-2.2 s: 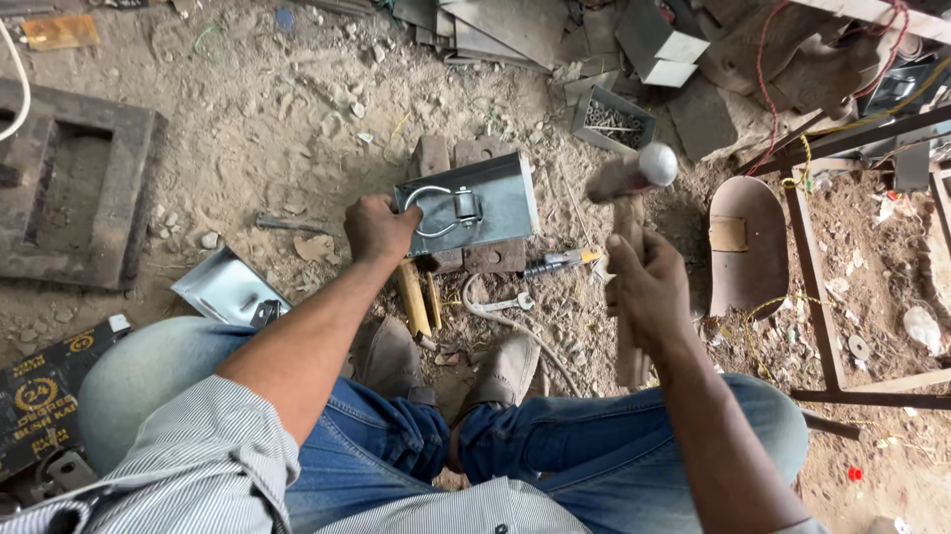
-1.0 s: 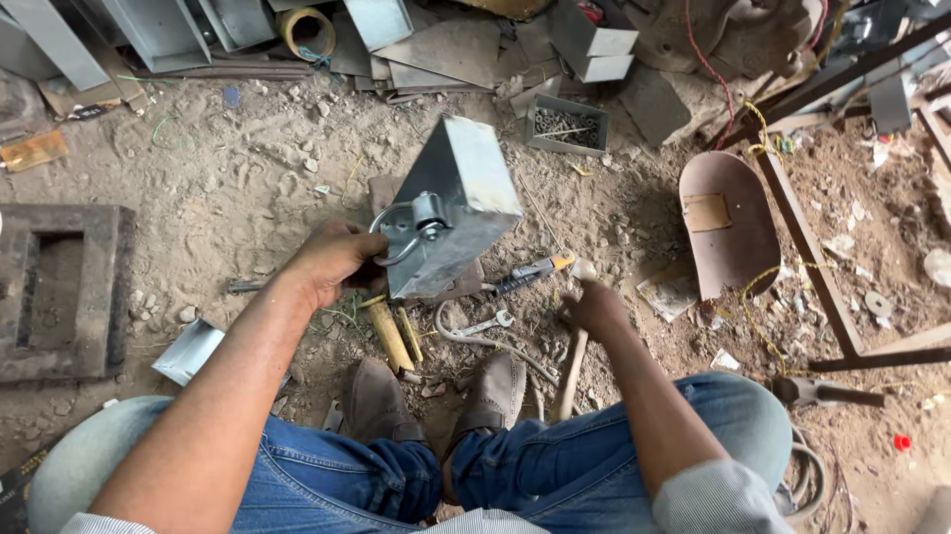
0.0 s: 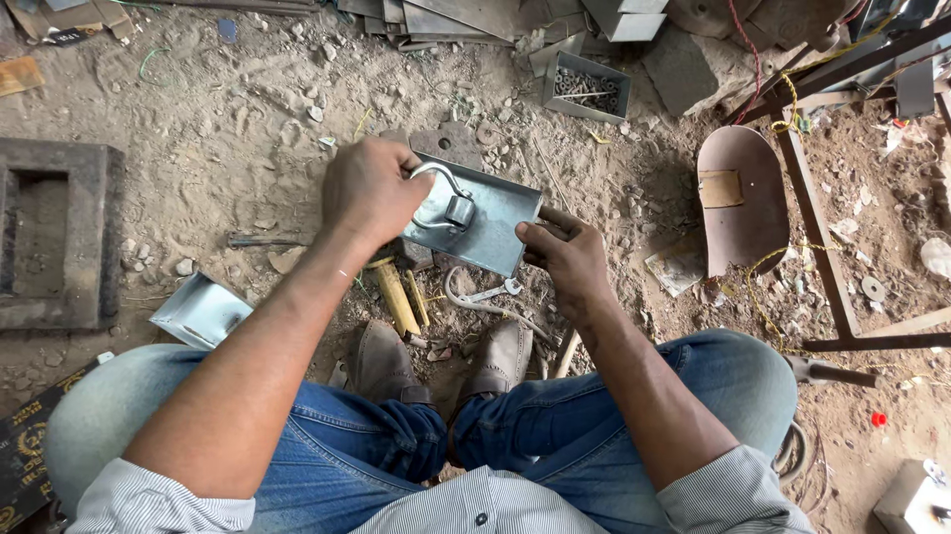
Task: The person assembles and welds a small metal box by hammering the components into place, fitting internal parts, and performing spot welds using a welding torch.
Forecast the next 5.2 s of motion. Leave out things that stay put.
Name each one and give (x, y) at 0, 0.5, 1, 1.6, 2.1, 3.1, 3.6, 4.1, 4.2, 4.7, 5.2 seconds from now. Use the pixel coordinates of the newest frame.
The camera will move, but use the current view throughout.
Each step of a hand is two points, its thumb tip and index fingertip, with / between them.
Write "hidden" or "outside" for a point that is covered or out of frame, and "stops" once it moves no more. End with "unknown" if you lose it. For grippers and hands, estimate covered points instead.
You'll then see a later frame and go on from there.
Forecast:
galvanized metal box with ring handle: (468, 215) (445, 217) (447, 220) (466, 231) (466, 225) (469, 223) (485, 229) (504, 245) (506, 246) (460, 189) (441, 175)
left hand: (425, 181)/(417, 179) (487, 232)/(489, 242) (496, 250)/(505, 249) (487, 252)/(497, 229) (432, 205)/(431, 188) (369, 263)/(421, 220) (403, 254)/(427, 228) (436, 259)/(449, 234) (439, 254)/(451, 235) (384, 145)/(410, 162) (367, 177)/(388, 181)
right hand: (522, 231)/(541, 212) (508, 238)/(518, 219) (507, 241)/(519, 219) (513, 234)/(524, 220) (519, 234)/(530, 219) (540, 220)/(543, 209) (556, 206)/(565, 195) (563, 204)/(540, 194) (561, 202)/(539, 183) (550, 205)/(526, 211) (534, 201)/(511, 180)

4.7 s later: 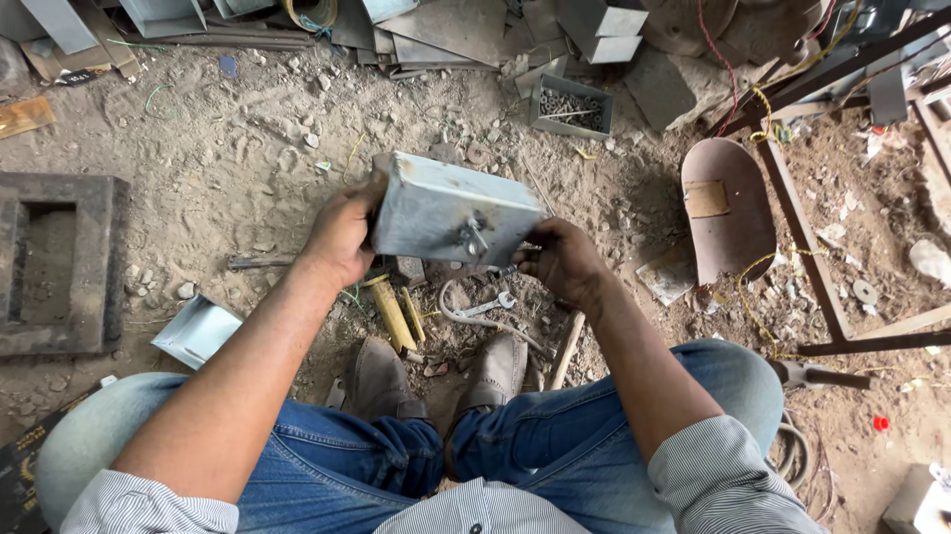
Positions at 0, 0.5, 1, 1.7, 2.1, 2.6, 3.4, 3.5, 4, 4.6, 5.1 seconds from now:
galvanized metal box with ring handle: (455, 212) (437, 201) (436, 208) (436, 200) stops
left hand: (379, 174)/(404, 189) (365, 205)/(386, 207) (357, 202)/(385, 215) (328, 214)/(314, 178) (309, 265)/(299, 224) (300, 266)/(288, 225) (308, 262)/(299, 221) (308, 262)/(297, 220) (305, 264)/(294, 223) (297, 265)/(288, 222) (269, 272)/(259, 232)
right hand: (544, 224)/(521, 232) (526, 221)/(504, 202) (511, 220)/(503, 206) outside/(616, 533) outside outside/(703, 533) outside outside outside outside/(579, 524) (433, 357)/(443, 352)

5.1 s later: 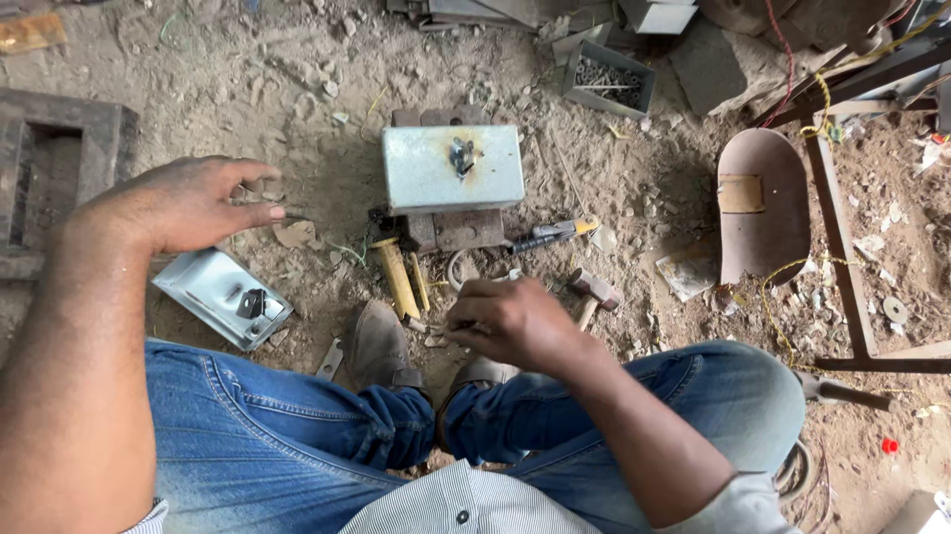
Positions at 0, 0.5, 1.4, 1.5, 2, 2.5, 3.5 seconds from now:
left hand: (281, 219)/(273, 176) (296, 211)/(290, 167) (129, 358)/(113, 349) (140, 380)/(129, 372) (124, 446)/(123, 439) (241, 306)/(233, 293) (150, 308)/(151, 307)
right hand: (445, 326)/(455, 322) (428, 345)/(440, 337) (470, 347)/(468, 331) (473, 347)/(469, 329) (481, 329)/(480, 309) (485, 328)/(483, 314) (521, 293)/(525, 276)

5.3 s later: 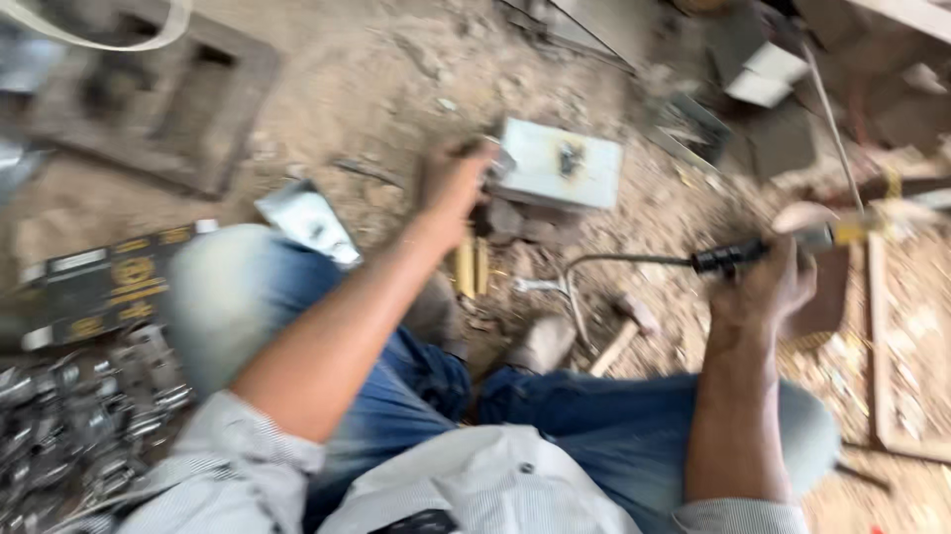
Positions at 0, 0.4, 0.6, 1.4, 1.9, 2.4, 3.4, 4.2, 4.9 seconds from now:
yellow and black welding electrode holder: (788, 245) outside (846, 234) (752, 247) (754, 238) (763, 290) (704, 311) (706, 305) (708, 298)
small metal tab with hole: (496, 160) (513, 159) (517, 172) (523, 201) (529, 207) (526, 200) (528, 198) (525, 194) (515, 189)
left hand: (488, 149)/(488, 144) (501, 162)/(497, 150) (507, 180)/(508, 177) (514, 204)/(523, 212) (521, 215)/(520, 218) (524, 217)/(523, 217) (523, 213)/(524, 218) (521, 205)/(520, 211) (510, 204)/(512, 208)
right hand: (766, 247)/(774, 232) outside (902, 227)/(840, 209) (743, 266)/(743, 223) (728, 264)/(739, 219) (719, 301)/(750, 255) (685, 291)/(728, 253) unknown

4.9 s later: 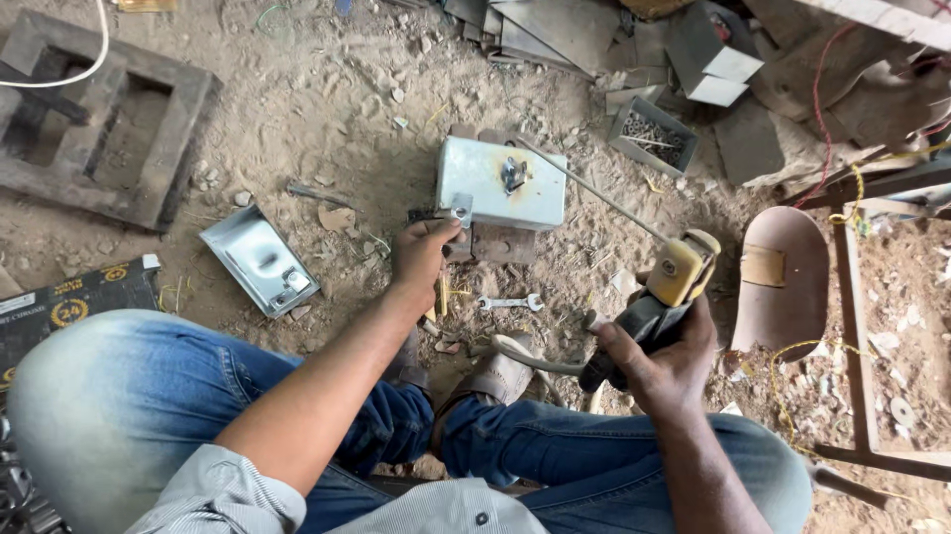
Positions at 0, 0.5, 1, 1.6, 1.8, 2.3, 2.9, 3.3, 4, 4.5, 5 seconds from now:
yellow and black welding electrode holder: (654, 309) (655, 290) (645, 286) (628, 290) (612, 308) (577, 303) (569, 301) (589, 293) (601, 282) (570, 296) (570, 303)
right hand: (605, 329)/(649, 282) (610, 308)/(650, 274) (603, 296)/(644, 263) (588, 314)/(628, 270) (569, 334)/(607, 286) (543, 328)/(577, 294) (533, 324)/(570, 290) (555, 319)/(589, 285) (561, 302)/(596, 271) (533, 320)/(574, 287) (532, 324)/(569, 293)

